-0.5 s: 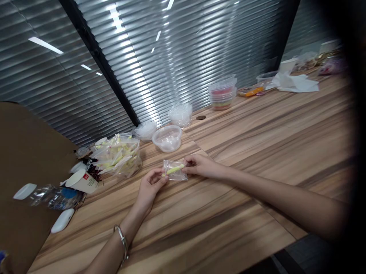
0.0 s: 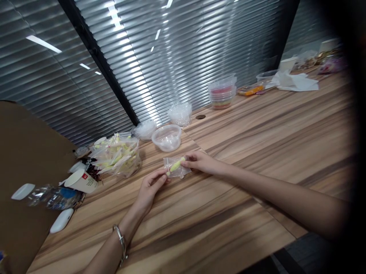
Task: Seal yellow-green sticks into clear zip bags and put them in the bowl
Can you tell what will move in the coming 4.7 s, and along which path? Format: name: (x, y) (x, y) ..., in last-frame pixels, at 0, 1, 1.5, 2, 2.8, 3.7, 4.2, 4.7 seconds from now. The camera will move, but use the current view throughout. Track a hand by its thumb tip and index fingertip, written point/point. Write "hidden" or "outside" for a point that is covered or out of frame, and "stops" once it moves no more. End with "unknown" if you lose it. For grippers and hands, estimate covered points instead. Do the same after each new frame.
clear zip bag with yellow-green stick: (177, 167) (174, 168) (174, 169) (164, 167) (167, 193) (174, 202) (172, 201) (172, 198)
pale cream stick: hidden hidden hidden (182, 169) (180, 162) (177, 174) (178, 177) (177, 180)
left hand: (166, 176)/(168, 170) (166, 176)/(164, 173) (166, 176)/(166, 174) (158, 172)/(156, 172) (164, 177)/(157, 185) (172, 187)/(167, 190) (172, 182)/(171, 186) (172, 180)/(172, 181)
right hand: (182, 163)/(186, 169) (180, 167)/(180, 171) (180, 169)/(180, 172) (182, 170)/(176, 163) (185, 152)/(185, 153) (181, 165)/(183, 168) (181, 166)/(183, 170) (180, 171)/(182, 172)

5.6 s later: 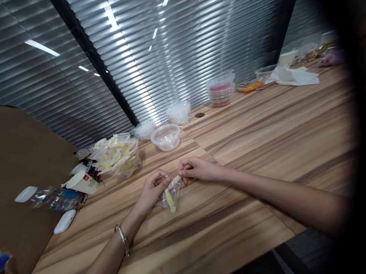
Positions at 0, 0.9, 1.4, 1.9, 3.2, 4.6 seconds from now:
clear zip bag with yellow-green stick: (170, 196) (171, 197) (172, 197) (172, 198) (170, 199) (171, 178)
pale cream stick: (174, 182) (177, 182) (176, 185) (174, 189) (171, 191) (170, 173)
left hand: (171, 179)/(170, 181) (172, 178)/(171, 180) (173, 180)/(172, 182) (173, 180)/(172, 181) (173, 180)/(172, 182) (175, 186)/(168, 162)
right hand: (178, 174)/(181, 176) (179, 171)/(189, 179) (179, 174)/(190, 183) (178, 179)/(182, 181) (180, 184)/(181, 183) (179, 164)/(178, 165)

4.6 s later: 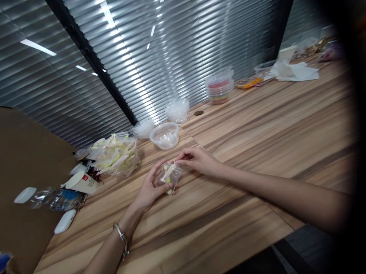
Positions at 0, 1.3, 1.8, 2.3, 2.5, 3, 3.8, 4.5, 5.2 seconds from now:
clear zip bag with yellow-green stick: (170, 177) (170, 182) (167, 167) (169, 170) (169, 173) (167, 172) (176, 185) (183, 197) (186, 205)
pale cream stick: (169, 172) (166, 183) (165, 166) (165, 170) (164, 173) (163, 171) (175, 186) (181, 199) (182, 208)
left hand: (174, 184)/(167, 160) (176, 189)/(173, 164) (155, 165)/(160, 156) (165, 173)/(167, 164) (169, 175)/(170, 166) (165, 172)/(167, 165) (170, 179)/(170, 166) (175, 190)/(169, 186) (178, 192)/(175, 193)
right hand: (177, 162)/(177, 163) (179, 179)/(175, 180) (177, 167)/(176, 167) (179, 172)/(178, 172) (179, 177)/(178, 176) (176, 173)/(177, 175) (177, 169)/(177, 174) (178, 184)/(181, 183) (188, 198)/(186, 192)

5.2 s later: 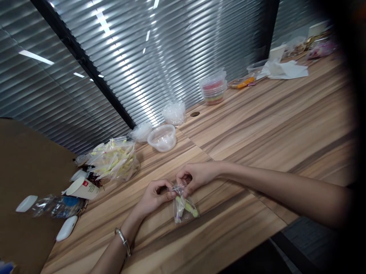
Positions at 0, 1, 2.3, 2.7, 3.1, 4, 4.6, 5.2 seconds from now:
clear zip bag with yellow-green stick: (184, 205) (180, 204) (179, 203) (178, 200) (179, 202) (175, 184) (175, 184) (176, 192)
pale cream stick: (181, 209) (178, 206) (178, 204) (176, 201) (178, 204) (176, 186) (175, 186) (175, 194)
left hand: (176, 194)/(173, 194) (174, 190)/(170, 188) (174, 192)/(168, 195) (174, 196)/(176, 188) (175, 197)/(179, 193) (166, 177)/(166, 168) (166, 177)/(165, 179) (167, 179)/(164, 183)
right hand: (186, 199)/(184, 193) (189, 201)/(185, 195) (176, 184)/(180, 189) (174, 184)/(175, 184) (175, 184)/(172, 185) (174, 169)/(170, 168) (174, 169)/(172, 167) (176, 175)/(177, 180)

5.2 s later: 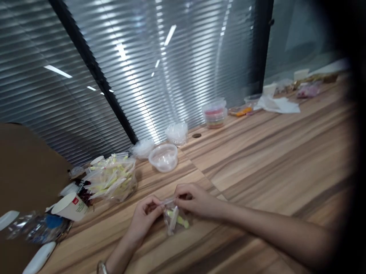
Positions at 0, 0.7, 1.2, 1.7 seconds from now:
clear zip bag with yellow-green stick: (175, 217) (176, 227) (176, 235) (174, 233)
pale cream stick: (174, 219) (176, 230) (177, 235) (174, 232)
left hand: (165, 201)/(162, 204) (170, 212)/(167, 213) (171, 216)/(172, 219) (168, 214)/(169, 218)
right hand: (175, 197)/(176, 203) (172, 211)/(176, 215) (171, 214)/(174, 218) (170, 209)/(175, 211)

